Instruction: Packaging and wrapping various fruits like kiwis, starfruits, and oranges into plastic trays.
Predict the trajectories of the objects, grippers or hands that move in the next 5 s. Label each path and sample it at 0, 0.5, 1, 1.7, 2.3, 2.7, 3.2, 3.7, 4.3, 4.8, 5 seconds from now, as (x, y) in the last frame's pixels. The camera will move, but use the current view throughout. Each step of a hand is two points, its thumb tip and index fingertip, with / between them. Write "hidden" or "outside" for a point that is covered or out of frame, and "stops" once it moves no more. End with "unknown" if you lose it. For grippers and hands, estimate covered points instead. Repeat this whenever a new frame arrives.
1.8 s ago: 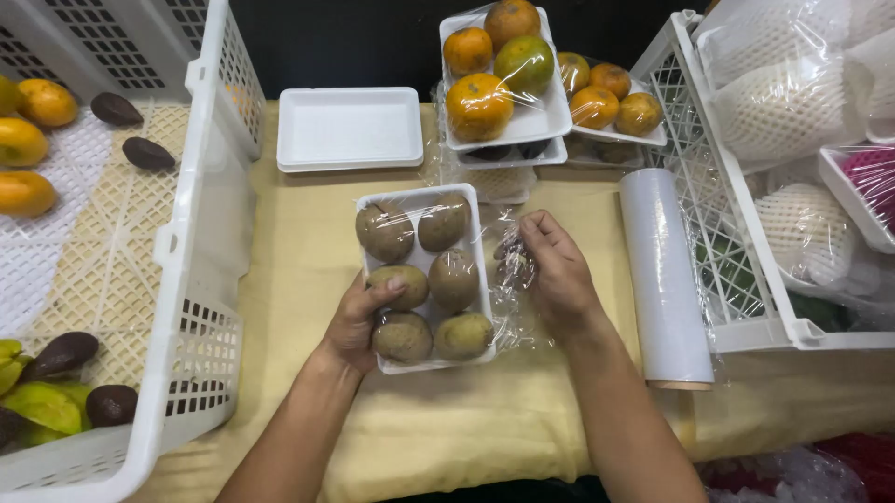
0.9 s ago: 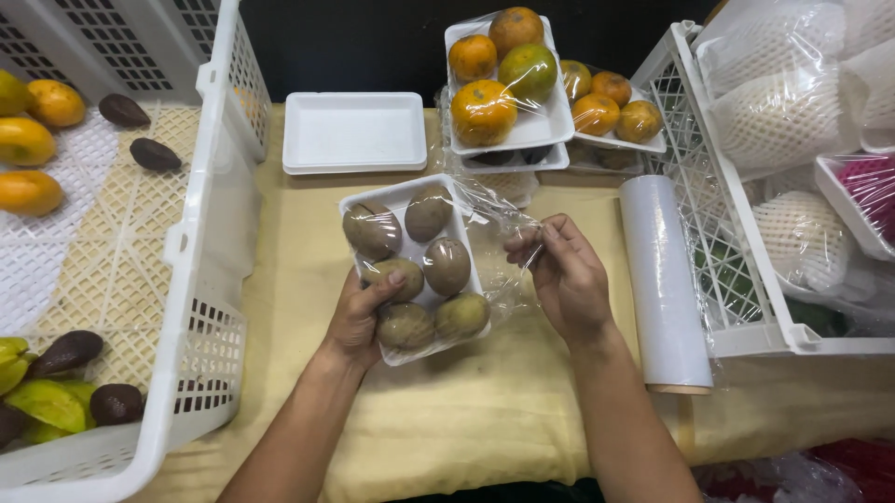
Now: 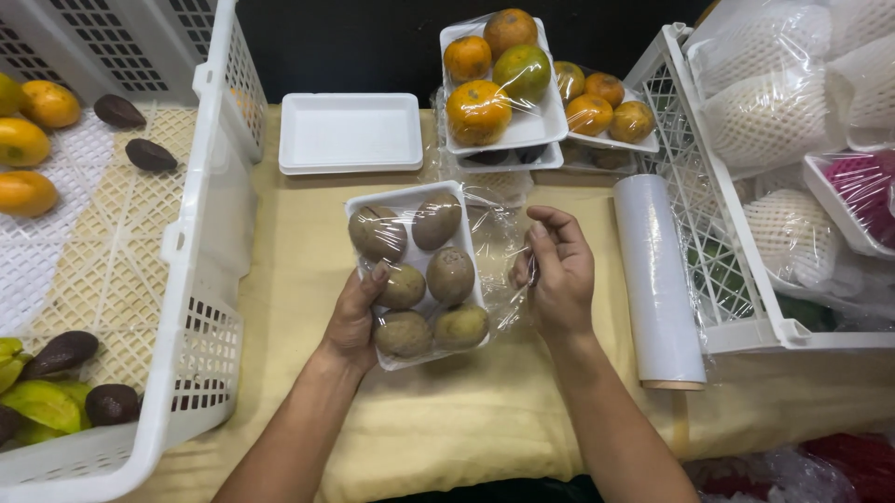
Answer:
plastic-wrapped tray of kiwis: (417, 274) (426, 292) (428, 291) (372, 256) (356, 248) (391, 253) (394, 263) (412, 256) (618, 98) (683, 11) (658, 20)
left hand: (397, 255)/(412, 243) (400, 278)/(425, 242) (401, 273)/(426, 248) (302, 239)/(345, 209) (280, 258)/(323, 206) (297, 251)/(362, 205) (311, 243)/(355, 212) (329, 254)/(367, 206) (555, 102)/(518, 84) (645, 42)/(602, 30) (614, 51)/(586, 30)
right hand: (536, 227)/(531, 210) (470, 247)/(456, 245) (441, 263)/(461, 214) (461, 287)/(454, 279) (463, 300)/(427, 247) (494, 243)/(427, 275) (479, 242)/(431, 259) (498, 296)/(474, 241) (766, 99)/(711, 84) outside/(756, 1) (735, 3)/(725, 30)

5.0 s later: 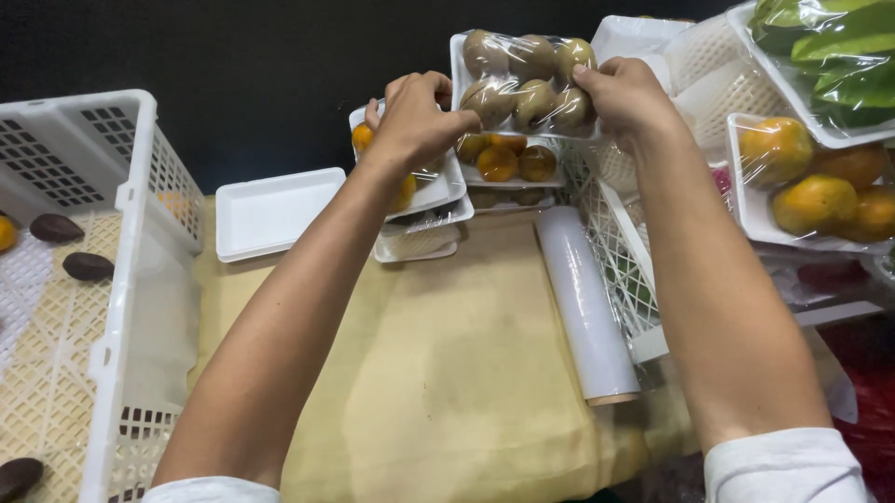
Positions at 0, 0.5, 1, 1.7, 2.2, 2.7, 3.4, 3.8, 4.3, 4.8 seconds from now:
plastic-wrapped tray of kiwis: (526, 84) (518, 104) (509, 128) (508, 131) (490, 135) (505, 133) stops
white foam tray: (280, 214) (280, 214) (280, 214) (280, 214) (280, 214) (280, 214) (269, 212) stops
left hand: (478, 123)/(457, 105) (485, 118)/(441, 111) (472, 121)/(462, 97) (425, 132)/(388, 104) (356, 132)/(332, 119) (211, 237)/(174, 225) (219, 259)/(198, 242) (220, 257)/(191, 241) (210, 257)/(185, 242) (216, 251)/(186, 242)
right hand: (576, 67)/(576, 87) (562, 72)/(568, 90) (545, 108)/(560, 124) (545, 111)/(553, 107) (477, 117)/(494, 99) (328, 222)/(332, 206) (313, 248)/(338, 219) (308, 247)/(329, 220) stops

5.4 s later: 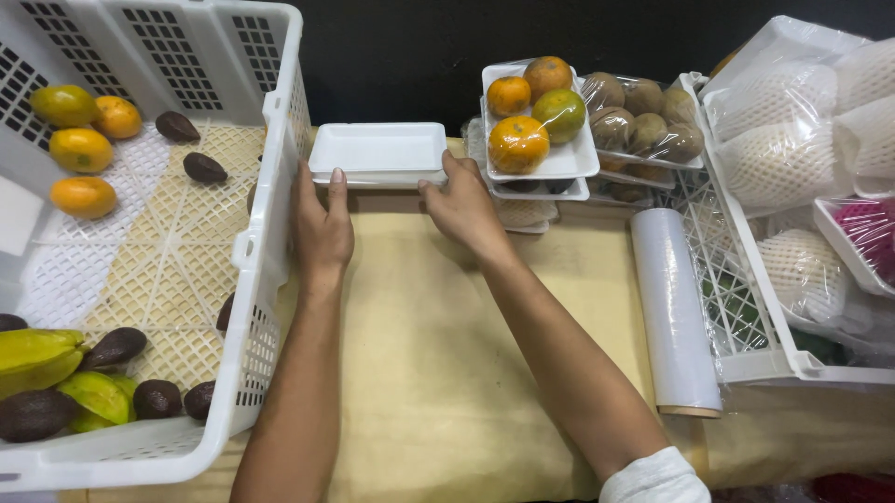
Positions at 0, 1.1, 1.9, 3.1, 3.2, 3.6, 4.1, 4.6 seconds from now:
white foam tray: (378, 151) (420, 108) (503, 354) (479, 336) stops
large yellow-green starfruit: (34, 359) (34, 359) (34, 359) (34, 359) (34, 359) (23, 354) (8, 328) (273, 215)
left hand: (336, 168)/(304, 160) (333, 205)/(320, 167) (344, 204)/(350, 180) outside/(405, 492) unknown
right hand: (423, 185)/(448, 154) (501, 177)/(517, 153) (565, 396)/(572, 368) (545, 393)/(567, 344) (547, 390)/(571, 341) (550, 391)/(573, 347) (565, 371)/(588, 322) (336, 273)/(330, 152)

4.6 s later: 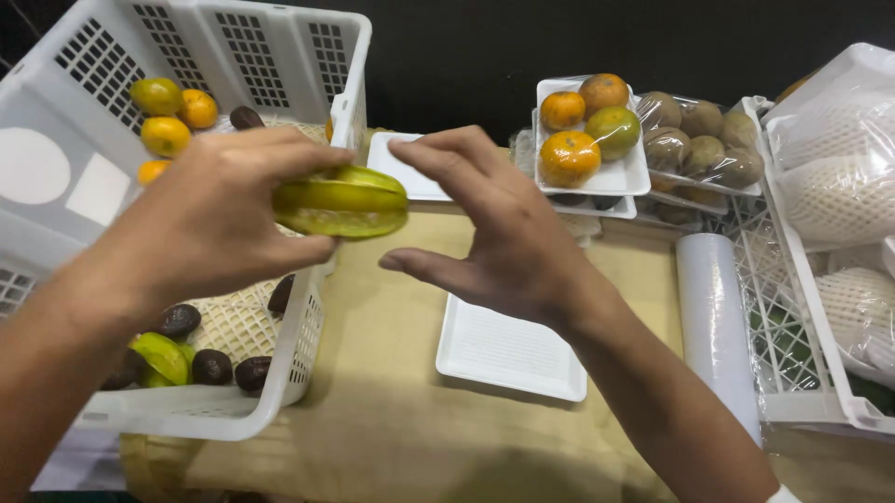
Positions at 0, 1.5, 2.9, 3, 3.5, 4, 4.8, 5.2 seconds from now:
large yellow-green starfruit: (336, 203) (476, 327) stops
small green starfruit: (162, 359) (162, 359) hidden hidden (147, 341) (136, 347) (477, 295) (556, 346)
right hand: (388, 259)/(396, 149) (460, 336)/(486, 282) (474, 330)/(507, 271) (477, 331)/(509, 270) (496, 332)/(517, 266) (497, 330)/(512, 262) (480, 320)/(489, 258) (564, 344)/(570, 316)

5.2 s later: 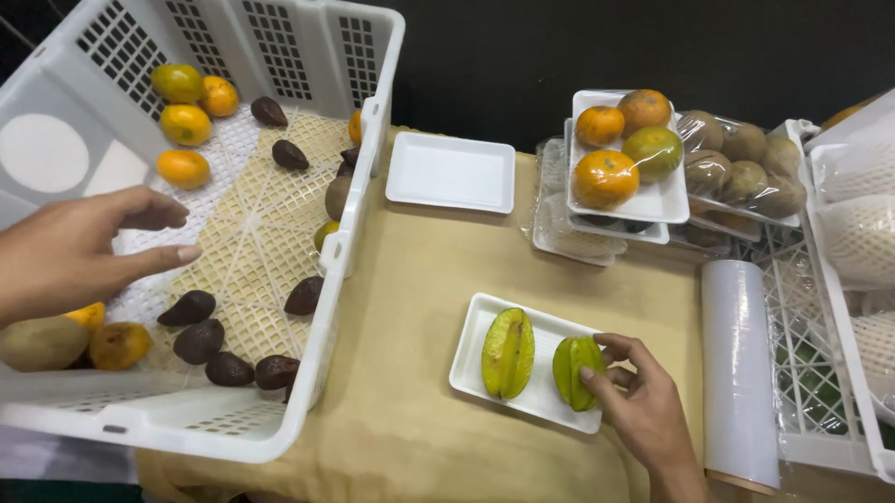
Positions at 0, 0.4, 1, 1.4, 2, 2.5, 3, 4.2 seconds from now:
large yellow-green starfruit: (508, 354) (508, 354) (508, 354) (508, 354) (508, 354) (527, 335) (514, 329) (495, 325)
small green starfruit: (578, 372) (550, 375) (544, 376) (537, 379) (545, 370) (550, 365) (546, 355) (536, 348)
brown kiwi: (42, 342) (42, 342) (50, 332) (190, 241) (568, 361) (603, 355) (590, 341) (580, 335)
left hand: (195, 256)/(183, 224) (121, 334)/(113, 299) (84, 359)/(66, 325) (228, 291)/(231, 218) (544, 395)/(562, 340) (568, 400)/(561, 330) (565, 372)/(547, 345) (91, 312)/(92, 274)
right hand: (587, 371)/(594, 341) (560, 370)/(566, 360) (552, 374)/(569, 345) (552, 348)/(576, 300) (558, 396)/(576, 319) (588, 367)/(617, 346) (579, 346)/(613, 336) (595, 388)/(626, 333)

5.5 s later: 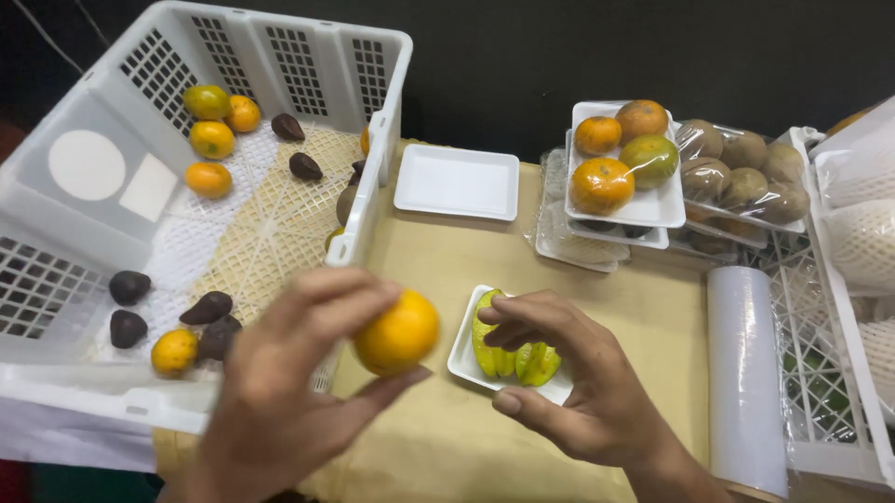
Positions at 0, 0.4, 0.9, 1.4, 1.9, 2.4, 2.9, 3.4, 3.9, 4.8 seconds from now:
large yellow-green starfruit: (492, 335) (492, 335) (505, 322) (511, 340) (527, 353) stops
small orange: (396, 331) (594, 356) (568, 390) (566, 383) stops
roll of plastic wrap: (745, 379) (745, 379) (745, 379) (745, 379) (746, 365) (705, 362) (774, 403) (641, 360) (619, 362) (627, 374)
left hand: (422, 368)/(387, 289) (548, 394)/(550, 333) (546, 385)/(549, 340) (539, 399)/(531, 338) (579, 443)/(563, 380) (710, 480)/(675, 409) outside/(709, 456) (623, 303)/(617, 304) (543, 282)/(546, 289) (495, 268)/(497, 280)
right hand: (498, 394)/(495, 307) (578, 375)/(612, 336) (567, 409)/(590, 375) (577, 422)/(612, 373) (707, 429)/(767, 397) (756, 383)/(746, 367) (807, 457)/(799, 411) (674, 433)/(685, 363) (622, 425)/(636, 346) (603, 423)/(608, 356)

